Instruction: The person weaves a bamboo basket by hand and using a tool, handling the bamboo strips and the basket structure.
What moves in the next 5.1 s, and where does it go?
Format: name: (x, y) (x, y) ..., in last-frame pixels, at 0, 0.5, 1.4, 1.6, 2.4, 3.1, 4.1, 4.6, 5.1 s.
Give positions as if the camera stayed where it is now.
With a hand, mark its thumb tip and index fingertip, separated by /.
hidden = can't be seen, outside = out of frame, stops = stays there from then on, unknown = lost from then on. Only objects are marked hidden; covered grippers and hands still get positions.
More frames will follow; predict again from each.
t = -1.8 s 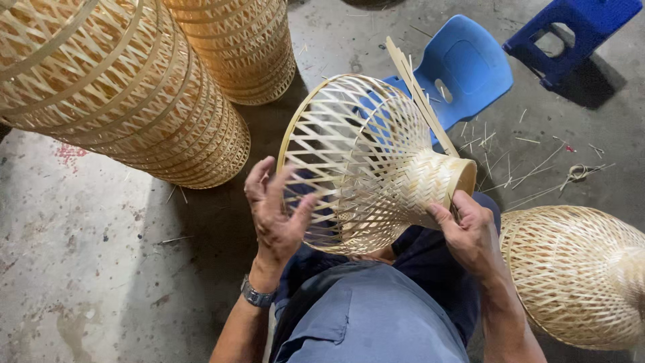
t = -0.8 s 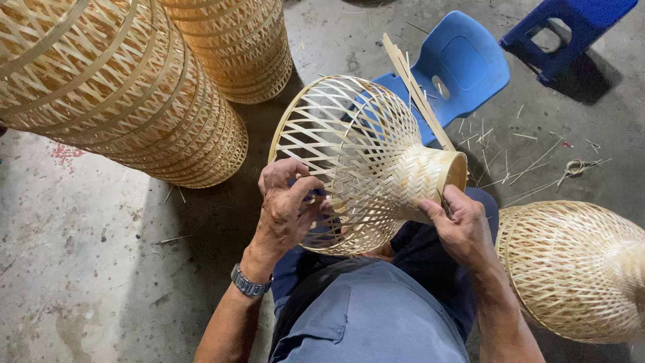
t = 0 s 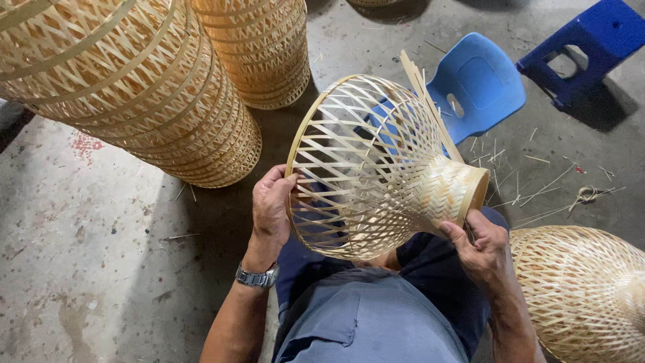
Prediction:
woven bamboo basket with narrow neck: (379, 169) (383, 156) (383, 156) (380, 157) (373, 162) (386, 152) (382, 156) (379, 162) (380, 157)
left hand: (291, 175)/(302, 167) (291, 178)/(303, 165) (291, 183)/(306, 169) (289, 181)/(304, 167) (287, 187)/(298, 176) (295, 186)/(308, 170) (300, 183)/(306, 161) (305, 181)/(302, 163) (293, 183)/(304, 168)

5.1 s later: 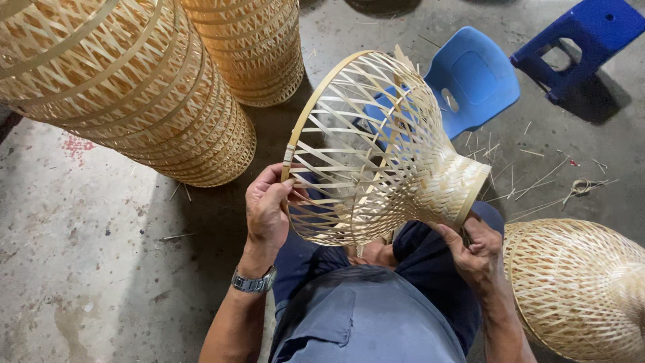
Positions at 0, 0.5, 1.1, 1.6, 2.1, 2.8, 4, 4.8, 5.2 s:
woven bamboo basket with narrow neck: (376, 154) (375, 161) (375, 158) (378, 160) (378, 168) (381, 168) (376, 173) stops
knife with wooden handle: (466, 238) (464, 235) (462, 240) (464, 232) (461, 225) (470, 231) (475, 233) (471, 235) (474, 238)
left hand: (288, 182)/(300, 167) (287, 187)/(300, 172) (286, 178)/(295, 172) (311, 187)/(302, 165) (330, 191)/(285, 143) (331, 200)/(302, 154) (292, 202)/(290, 185) (297, 196)/(287, 179) (285, 186)/(287, 166)

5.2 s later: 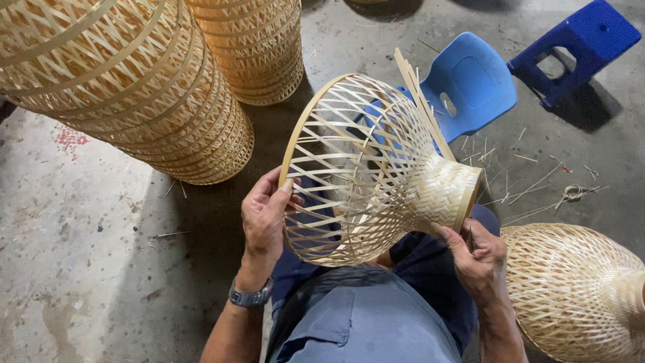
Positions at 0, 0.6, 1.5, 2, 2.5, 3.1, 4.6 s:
woven bamboo basket with narrow neck: (371, 172) (367, 169) (376, 155) (366, 156) (369, 161) (372, 164) (373, 172)
right hand: (443, 230)/(441, 221) (436, 228)/(434, 218) (448, 220)/(447, 214) (435, 222)/(434, 215) (438, 221)/(438, 214) (442, 224)/(442, 219) (447, 243)/(452, 237)

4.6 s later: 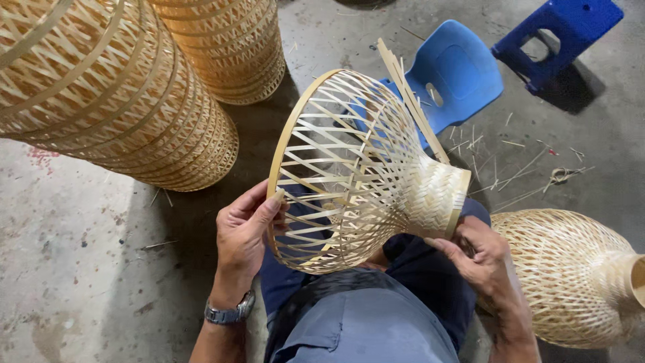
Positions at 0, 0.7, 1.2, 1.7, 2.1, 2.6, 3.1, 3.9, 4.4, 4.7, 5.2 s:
woven bamboo basket with narrow neck: (359, 175) (371, 177) (370, 178) (354, 173) (349, 172) (333, 165) (329, 168) (331, 168) (337, 169) stops
knife with wooden handle: (467, 246) (434, 238) (430, 241) (433, 222) (428, 250) (432, 243) (435, 237) (438, 240) (457, 209) (434, 235) (477, 192)
left hand: (273, 200)/(278, 181) (296, 206)/(297, 182) (297, 206)/(297, 182) (285, 204)/(280, 178) (280, 203)/(275, 178) (255, 197)/(252, 171) (253, 201)/(249, 177) (258, 203)/(254, 178) stops
right hand: (438, 242)/(443, 236) (359, 230)/(359, 201) (360, 229)/(359, 205) (402, 217)/(406, 190) (351, 245)/(359, 186) (413, 215)/(398, 188) (372, 213)/(382, 167) (360, 211)/(350, 176) (382, 201)/(355, 181) (363, 210)/(357, 179) (379, 202)/(350, 176)

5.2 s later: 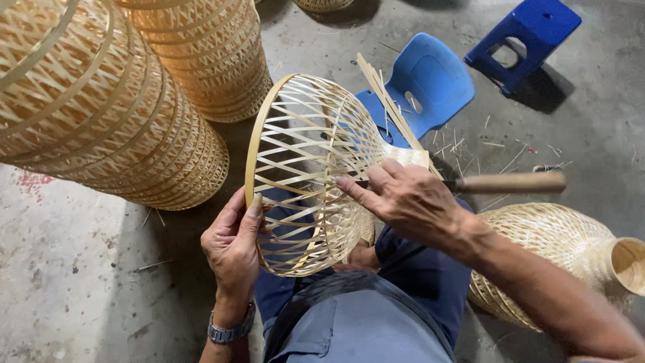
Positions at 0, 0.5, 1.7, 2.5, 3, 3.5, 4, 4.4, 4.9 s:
woven bamboo basket with narrow neck: (326, 173) (330, 174) (344, 177) (325, 176) (332, 176) (320, 176) stops
knife with wooden handle: (456, 186) (455, 223) (447, 225) (418, 243) (405, 265) (364, 214) (346, 195) (368, 200) (391, 205)
left hand: (256, 206)/(251, 182) (261, 203)/(256, 180) (278, 195)/(276, 173) (257, 202)/(253, 180) (267, 204)/(262, 182) (261, 203)/(257, 181) (268, 205)/(263, 183) (268, 207)/(262, 185) (262, 205)/(257, 184)
right hand: (367, 200)/(338, 177) (373, 209)/(346, 184) (354, 222)/(334, 184) (346, 210)/(358, 161) (335, 241)/(311, 203) (361, 219)/(374, 176) (335, 206)/(336, 170) (336, 197)/(331, 173) (418, 175)/(415, 155)

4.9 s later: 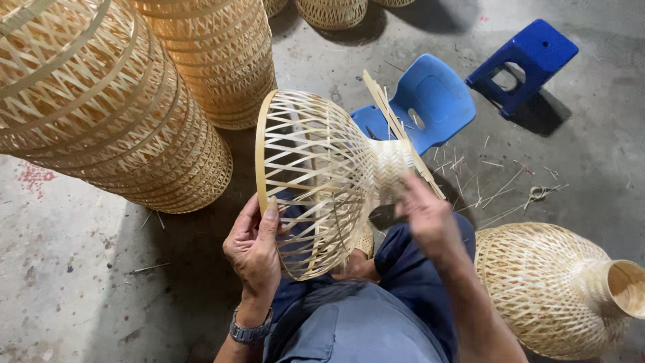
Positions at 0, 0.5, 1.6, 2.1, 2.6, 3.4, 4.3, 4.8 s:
woven bamboo basket with narrow neck: (329, 182) (335, 179) (327, 180) (334, 181) (336, 182) (341, 184) stops
knife with wooden handle: (393, 214) (408, 244) (439, 246) (409, 246) (408, 249) (412, 264) (412, 250) (427, 250)
left hand: (269, 209)/(264, 189) (281, 208)/(277, 188) (270, 210)/(266, 190) (278, 206)/(274, 187) (281, 207)/(278, 189) (285, 209)/(284, 195) (287, 206)/(286, 194) (289, 205)/(287, 194)
right hand: (421, 185)/(417, 165) (329, 222)/(336, 173) (399, 209)/(391, 183) (331, 219)/(338, 171) (332, 255)/(331, 184) (344, 235)/(335, 191) (346, 222)/(334, 185) (359, 226)/(337, 195)

